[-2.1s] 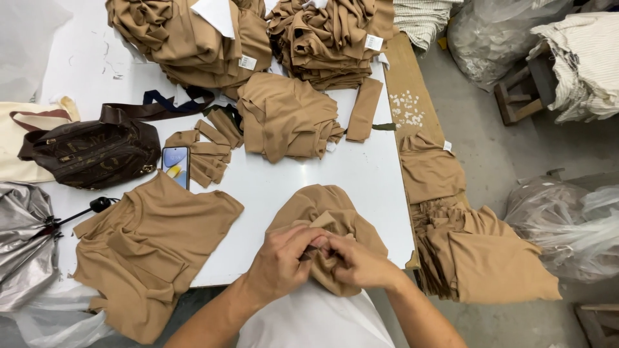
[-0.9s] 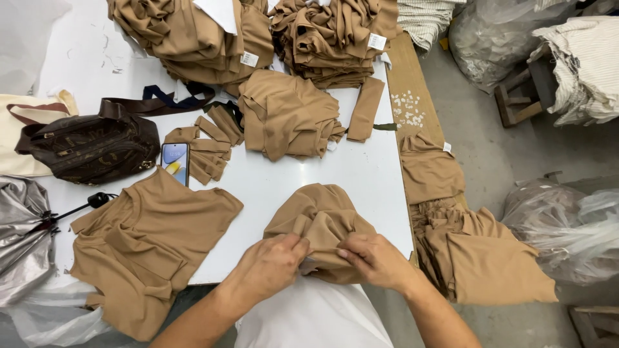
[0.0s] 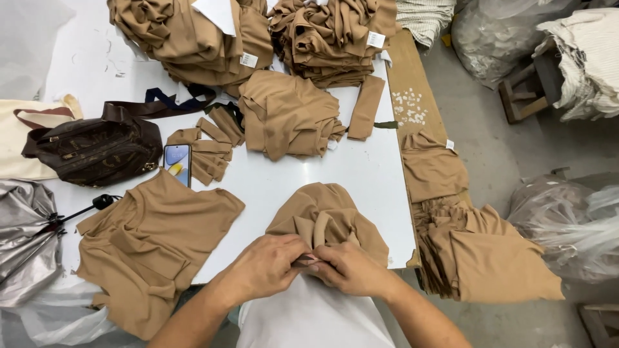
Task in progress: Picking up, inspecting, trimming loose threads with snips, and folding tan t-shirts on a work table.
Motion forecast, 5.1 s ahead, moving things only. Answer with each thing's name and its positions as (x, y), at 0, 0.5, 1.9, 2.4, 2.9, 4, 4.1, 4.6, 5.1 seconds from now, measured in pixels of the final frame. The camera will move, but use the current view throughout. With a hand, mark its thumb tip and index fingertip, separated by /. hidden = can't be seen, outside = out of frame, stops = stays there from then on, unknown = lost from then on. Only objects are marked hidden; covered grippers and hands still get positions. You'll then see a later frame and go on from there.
thread snips with blue handle: (306, 260) hidden (272, 236) (320, 254) (313, 250) (286, 234) (286, 234) (280, 234) (278, 236)
left hand: (311, 266)/(303, 261) (271, 253)/(277, 255) (288, 215)/(287, 244) (335, 259)/(311, 264) (332, 249)/(316, 260) (306, 229)/(298, 239) (304, 231)/(295, 241) (297, 233)/(290, 241) (298, 232)/(290, 241)
right hand: (315, 265)/(318, 269) (333, 266)/(346, 269) (323, 252)/(334, 263) (360, 250)/(340, 246) (352, 257)/(337, 246) (352, 237)/(349, 232) (351, 239)/(347, 234) (328, 269)/(326, 258) (313, 268)/(315, 253)

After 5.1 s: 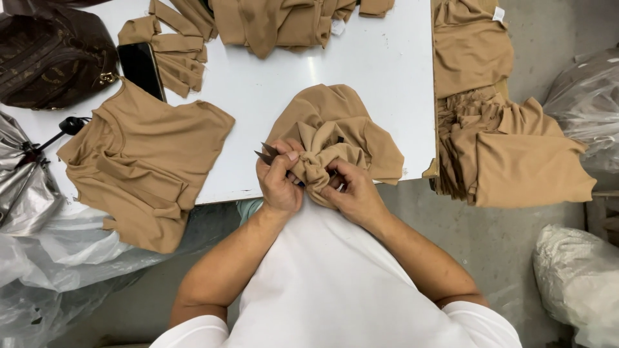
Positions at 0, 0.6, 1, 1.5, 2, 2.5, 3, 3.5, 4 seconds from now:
tan t-shirt: (332, 138) (328, 139) (328, 139) (332, 130) (322, 142) (330, 138) (322, 131) (326, 134) (350, 138)
thread snips with blue handle: (273, 159) (274, 158) (240, 156) (295, 163) (189, 150) (263, 153) (329, 156) (298, 158) (302, 148)
left hand: (296, 153)/(288, 164) (295, 156)/(286, 164) (259, 152)/(250, 163) (323, 167)/(307, 177) (200, 126)/(205, 131) (330, 158)/(324, 145) (349, 160)/(335, 160) (322, 150)/(321, 161) (324, 151)/(322, 156)
right hand: (318, 189)/(321, 171) (336, 173)/(338, 169) (396, 150)/(400, 155) (326, 173)/(322, 154) (380, 143)/(382, 147) (404, 129)/(391, 139) (387, 141)/(376, 149) (373, 144)/(361, 151) (365, 75)/(375, 58)

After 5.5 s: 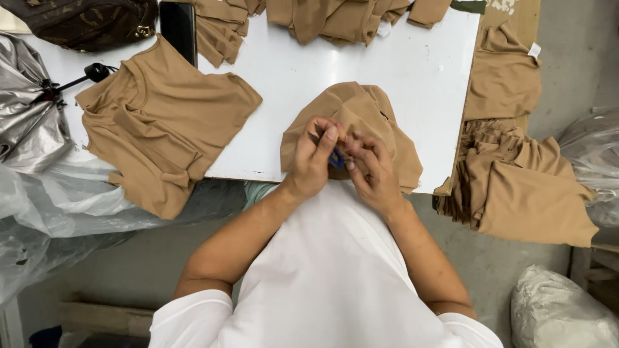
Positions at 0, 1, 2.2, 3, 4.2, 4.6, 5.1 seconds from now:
tan t-shirt: (352, 126) (362, 125) (345, 128) (346, 131) (364, 132) (373, 129) (362, 134)
thread snips with blue handle: (328, 146) (314, 144) hidden hidden hidden hidden hidden
left hand: (332, 130)/(340, 139) (323, 120)/(329, 131) (375, 155)/(367, 144) (359, 142)/(358, 139) (358, 159)/(367, 163) (358, 150)/(358, 162) (321, 117)/(312, 132)
right hand: (352, 161)/(347, 149) (327, 157)/(328, 147) (388, 141)/(384, 149) (408, 147)/(407, 152) (343, 174)/(346, 164) (351, 166)/(353, 166) (414, 207)/(412, 209)

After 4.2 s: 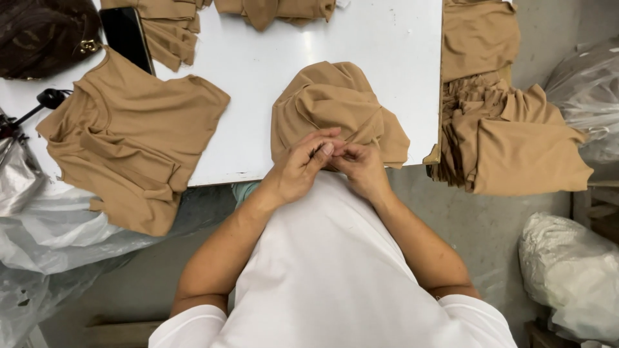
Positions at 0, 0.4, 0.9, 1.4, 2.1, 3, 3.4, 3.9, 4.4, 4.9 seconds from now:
tan t-shirt: (336, 113) (343, 109) (336, 115) (338, 116) (301, 124) (321, 125) (321, 120) (330, 121) stops
thread snips with blue handle: hidden hidden hidden hidden (313, 136) (248, 115) (282, 134) (330, 163) stops
left hand: (332, 143)/(344, 146) (330, 134)/(333, 146) (290, 105)/(284, 121) (304, 113)/(305, 113) (328, 135)/(328, 129) (257, 118)/(259, 106) (324, 162)/(325, 132) (338, 169)/(329, 141) stops
right hand: (322, 160)/(325, 149) (329, 151)/(331, 151) (404, 180)/(403, 182) (401, 140)/(394, 125) (351, 163)/(351, 151) (358, 123)/(348, 120) (349, 136)/(338, 126) (347, 144)/(330, 135) (352, 148)/(337, 142) (354, 150)/(339, 148)

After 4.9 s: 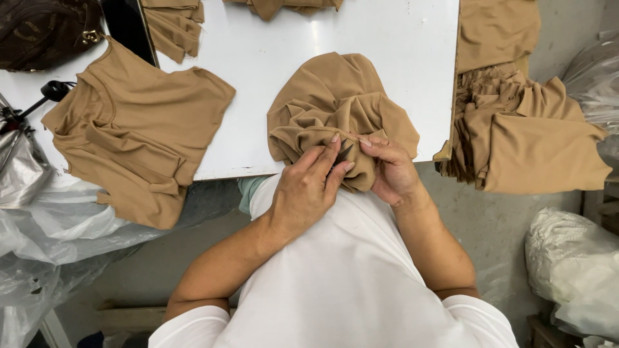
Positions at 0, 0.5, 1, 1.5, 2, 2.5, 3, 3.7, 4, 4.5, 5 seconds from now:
tan t-shirt: (339, 114) (340, 114) (339, 114) (342, 113) (343, 113) (344, 113) (342, 113) (349, 106) (359, 114) stops
thread snips with blue handle: (339, 159) (338, 157) (338, 160) (342, 162) (343, 162) (344, 162) (344, 163) (329, 164) (327, 152) (307, 141) hidden
left hand: (349, 163)/(340, 137) (347, 162)/(339, 136) (350, 162)/(340, 132) (352, 168)/(347, 138) (352, 169)/(346, 138) (354, 168)/(347, 138) (353, 169)/(346, 138) (343, 165)/(338, 133) (343, 157)/(341, 126) (323, 136)/(322, 116) (346, 155)/(344, 149)
right hand: (364, 144)/(348, 140) (362, 147)/(348, 144) (353, 154)/(343, 144) (363, 144)/(352, 139) (364, 144)/(352, 139) (363, 144)/(353, 139) (358, 151)/(349, 148) (354, 155)/(347, 145) (372, 145)/(366, 145) (369, 143)/(361, 145) (349, 152)/(342, 150)

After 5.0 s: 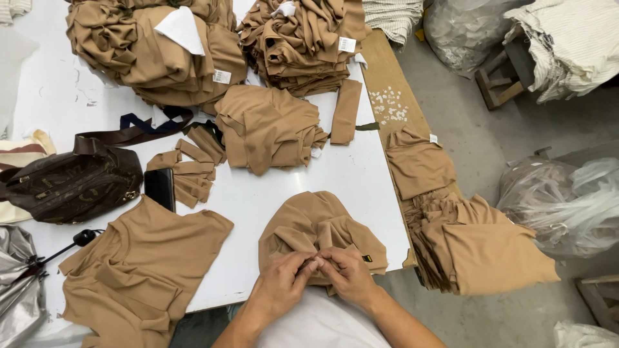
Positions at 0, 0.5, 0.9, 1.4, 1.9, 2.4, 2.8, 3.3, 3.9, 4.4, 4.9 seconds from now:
thread snips with blue handle: hidden hidden hidden (281, 260) (277, 257) (274, 255) (271, 253) (272, 259) (293, 266) (309, 270) hidden
left hand: (317, 264)/(316, 261) (308, 263)/(305, 270) (307, 262)/(307, 273) (292, 249)/(294, 261) (304, 279)/(305, 277) (262, 252)/(283, 234) (270, 230)/(285, 232) (280, 240)/(292, 245) (292, 262)/(300, 253) (300, 277)/(302, 278) (274, 281)/(290, 271)
right hand: (318, 261)/(315, 261) (312, 271)/(311, 269) (321, 271)/(316, 270) (332, 265)/(324, 259) (335, 257)/(331, 260) (336, 268)/(340, 257) (314, 262)/(316, 255) (328, 274)/(312, 264) (328, 268)/(322, 264) (331, 273)/(327, 277) (340, 264)/(356, 270)

